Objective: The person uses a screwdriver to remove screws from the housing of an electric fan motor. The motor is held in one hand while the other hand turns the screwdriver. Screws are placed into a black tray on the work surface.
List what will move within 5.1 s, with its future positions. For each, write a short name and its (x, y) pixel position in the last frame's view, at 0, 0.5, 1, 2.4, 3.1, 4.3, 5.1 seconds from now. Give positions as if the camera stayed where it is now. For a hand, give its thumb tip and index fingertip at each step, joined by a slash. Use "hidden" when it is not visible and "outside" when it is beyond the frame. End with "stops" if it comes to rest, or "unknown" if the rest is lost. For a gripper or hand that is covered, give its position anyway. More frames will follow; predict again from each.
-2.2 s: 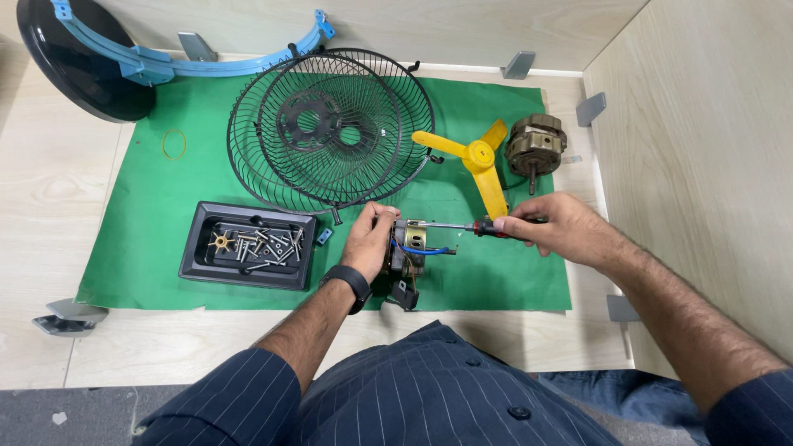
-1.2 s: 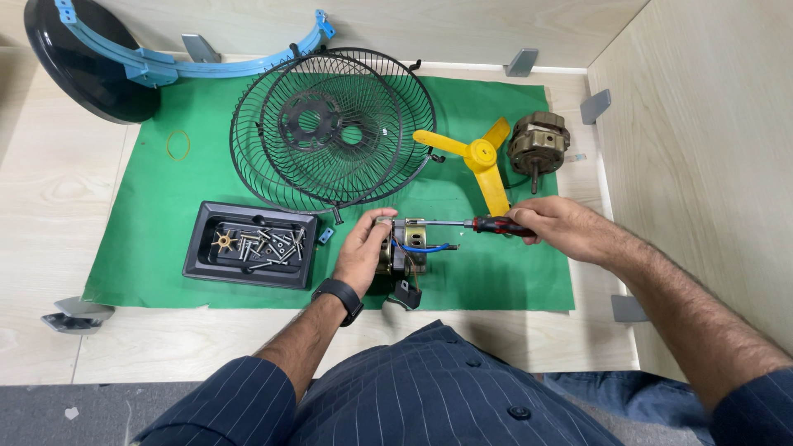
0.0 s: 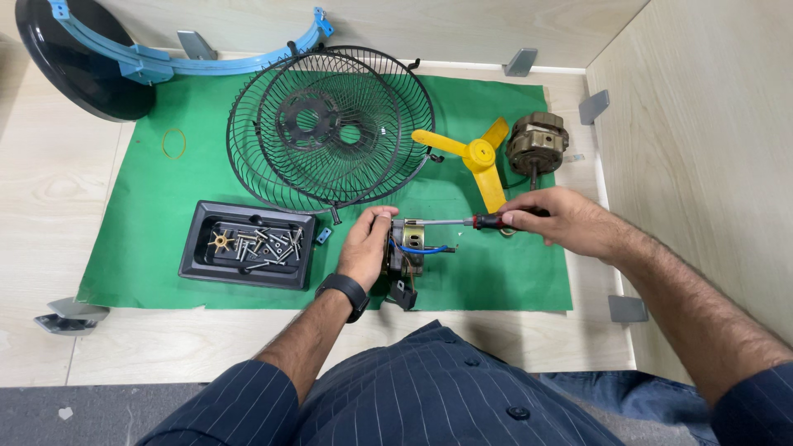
right hand: (504, 217)/(502, 220) (497, 239)/(505, 232) (513, 213)/(511, 226) (506, 234)/(510, 218) (492, 252)/(499, 233) (480, 247)/(483, 229) (482, 246)/(491, 224)

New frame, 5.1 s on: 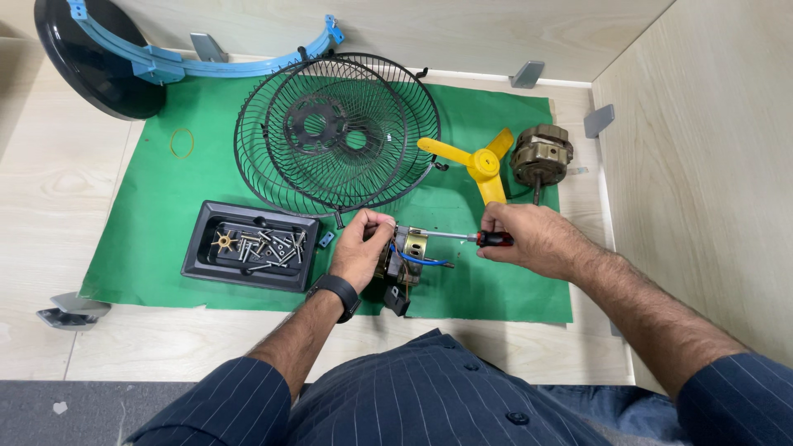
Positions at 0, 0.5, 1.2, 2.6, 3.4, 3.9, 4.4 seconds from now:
screwdriver with red and black handle: (477, 238) (477, 243) (480, 239) (467, 204) (426, 217) stops
left hand: (391, 223)/(391, 224) (392, 222)/(390, 223) (393, 222)/(391, 224) (392, 222)/(390, 223) (392, 223)/(393, 224) (392, 219)/(393, 218) (398, 209)/(394, 217)
right hand: (484, 255)/(494, 233) (485, 268)/(484, 243) (492, 247)/(490, 241) (447, 217)/(463, 232) (410, 240)/(418, 232) (414, 234)/(416, 234) (417, 235)/(420, 234)

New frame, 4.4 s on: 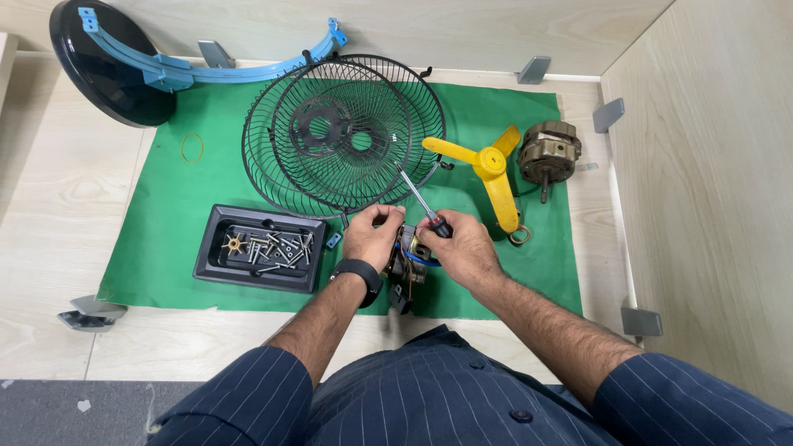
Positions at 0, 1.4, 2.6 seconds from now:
left hand: (402, 208)/(398, 217) (313, 226)/(312, 217) (402, 251)/(402, 216)

